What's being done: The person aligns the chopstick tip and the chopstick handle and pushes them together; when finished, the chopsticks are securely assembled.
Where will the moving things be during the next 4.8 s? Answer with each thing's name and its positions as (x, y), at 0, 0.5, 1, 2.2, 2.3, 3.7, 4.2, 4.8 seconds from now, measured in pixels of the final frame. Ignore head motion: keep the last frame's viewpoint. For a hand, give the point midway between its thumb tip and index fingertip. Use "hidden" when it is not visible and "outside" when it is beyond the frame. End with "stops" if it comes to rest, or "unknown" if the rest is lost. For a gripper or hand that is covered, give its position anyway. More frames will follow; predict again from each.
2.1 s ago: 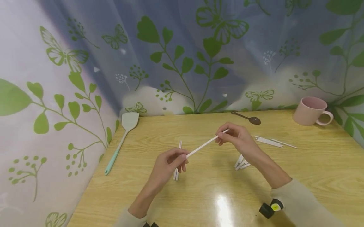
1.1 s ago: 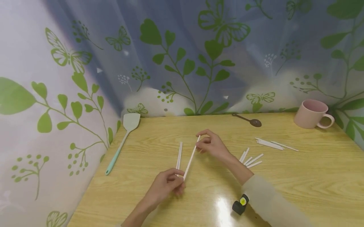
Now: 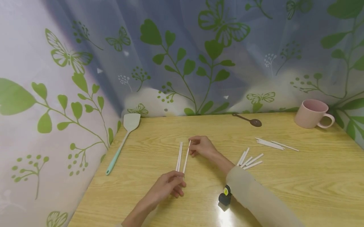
white chopstick handle: (241, 160) (241, 160) (241, 160) (241, 160) (241, 160) (237, 155) (235, 153) (228, 152)
left hand: (184, 173) (183, 173) (183, 169) (213, 145) (217, 145) (234, 154) (229, 153) (221, 152)
right hand: (189, 142) (187, 144) (196, 142) (255, 140) (260, 139) (264, 148) (266, 150) (263, 145)

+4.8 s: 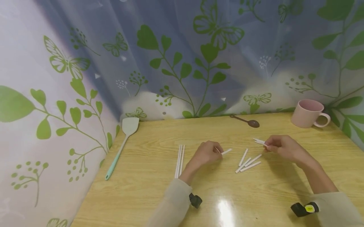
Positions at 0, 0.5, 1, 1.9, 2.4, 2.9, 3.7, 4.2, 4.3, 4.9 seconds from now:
white chopstick handle: (224, 153) (217, 149) (200, 139) (192, 138) (193, 139) (194, 138) (192, 136) (185, 138) (184, 138) (184, 156)
white tapered chopstick tip: (264, 145) (249, 140) (232, 133) (224, 134) (223, 135) (223, 136) (219, 135) (212, 133) (210, 132) (200, 140)
left hand: (220, 153) (216, 147) (204, 138) (201, 137) (203, 138) (204, 139) (199, 136) (186, 136) (185, 138) (183, 157)
right hand: (261, 146) (246, 138) (226, 132) (219, 134) (214, 136) (212, 136) (214, 132) (209, 132) (208, 130) (201, 133)

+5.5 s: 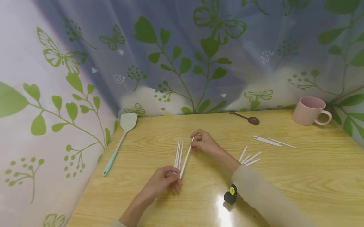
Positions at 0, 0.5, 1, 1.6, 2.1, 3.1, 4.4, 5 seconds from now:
white chopstick handle: (183, 168) (185, 169) (181, 168) (179, 175) stops
white tapered chopstick tip: (190, 148) (190, 148) (185, 150) stops
white chopstick handle: (243, 154) (243, 154) (243, 154) (243, 154) (243, 154) (243, 154) (243, 154) (238, 148)
left hand: (181, 171) (182, 171) (184, 172) (186, 171) (199, 156) (229, 145) (236, 152) (231, 146)
right hand: (191, 139) (189, 140) (187, 141) (188, 140) (212, 133) (260, 135) (262, 147) (262, 146)

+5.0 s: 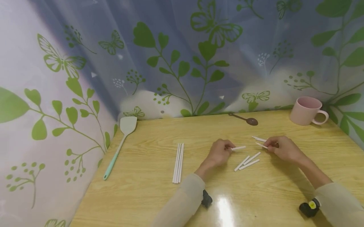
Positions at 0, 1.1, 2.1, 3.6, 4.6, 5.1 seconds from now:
white chopstick handle: (236, 148) (212, 139) (192, 145) (186, 150) (187, 145) (184, 155)
white tapered chopstick tip: (265, 147) (248, 135) (223, 139) (213, 145) (212, 135) (203, 133)
left hand: (230, 147) (215, 138) (200, 142) (194, 147) (188, 142) (183, 153)
right hand: (261, 146) (240, 134) (217, 137) (202, 145) (207, 135) (201, 129)

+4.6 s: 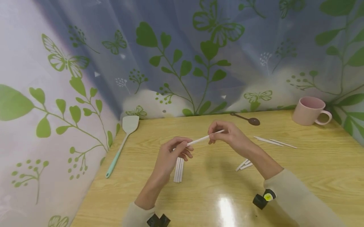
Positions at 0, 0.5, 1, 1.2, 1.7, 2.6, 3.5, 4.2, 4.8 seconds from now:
white chopstick handle: (188, 144) (185, 154) (191, 164) (190, 167) (188, 171) (184, 167) stops
white tapered chopstick tip: (213, 134) (204, 132) (199, 141) (198, 144) (194, 148) (190, 150) (186, 152) stops
left hand: (190, 141) (184, 153) (189, 167) (189, 169) (187, 172) (188, 172) (193, 165) (218, 148) (238, 153)
right hand: (208, 135) (202, 128) (199, 134) (197, 137) (194, 141) (191, 141) (203, 138) (243, 135) (260, 135)

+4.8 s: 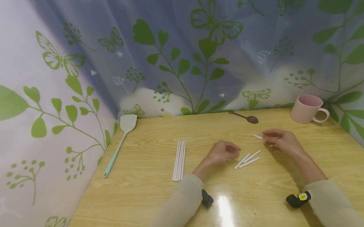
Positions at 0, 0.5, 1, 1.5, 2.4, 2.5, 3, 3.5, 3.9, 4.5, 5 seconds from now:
white chopstick handle: (242, 161) (242, 160) (241, 157) (241, 156) (242, 155) (241, 154) (237, 146) (231, 140) (228, 134) (227, 128) (223, 126)
white tapered chopstick tip: hidden hidden hidden (264, 140) (264, 143) (263, 144) (264, 145) (264, 140) (250, 134) (255, 132) (254, 133)
left hand: (236, 152) (240, 156) (236, 154) (234, 156) (231, 157) (230, 156) (228, 151) (225, 143) (226, 138) (226, 133) (224, 131)
right hand: (259, 133) (262, 135) (262, 138) (262, 137) (260, 142) (259, 143) (262, 145) (260, 140) (246, 133) (244, 131) (243, 131)

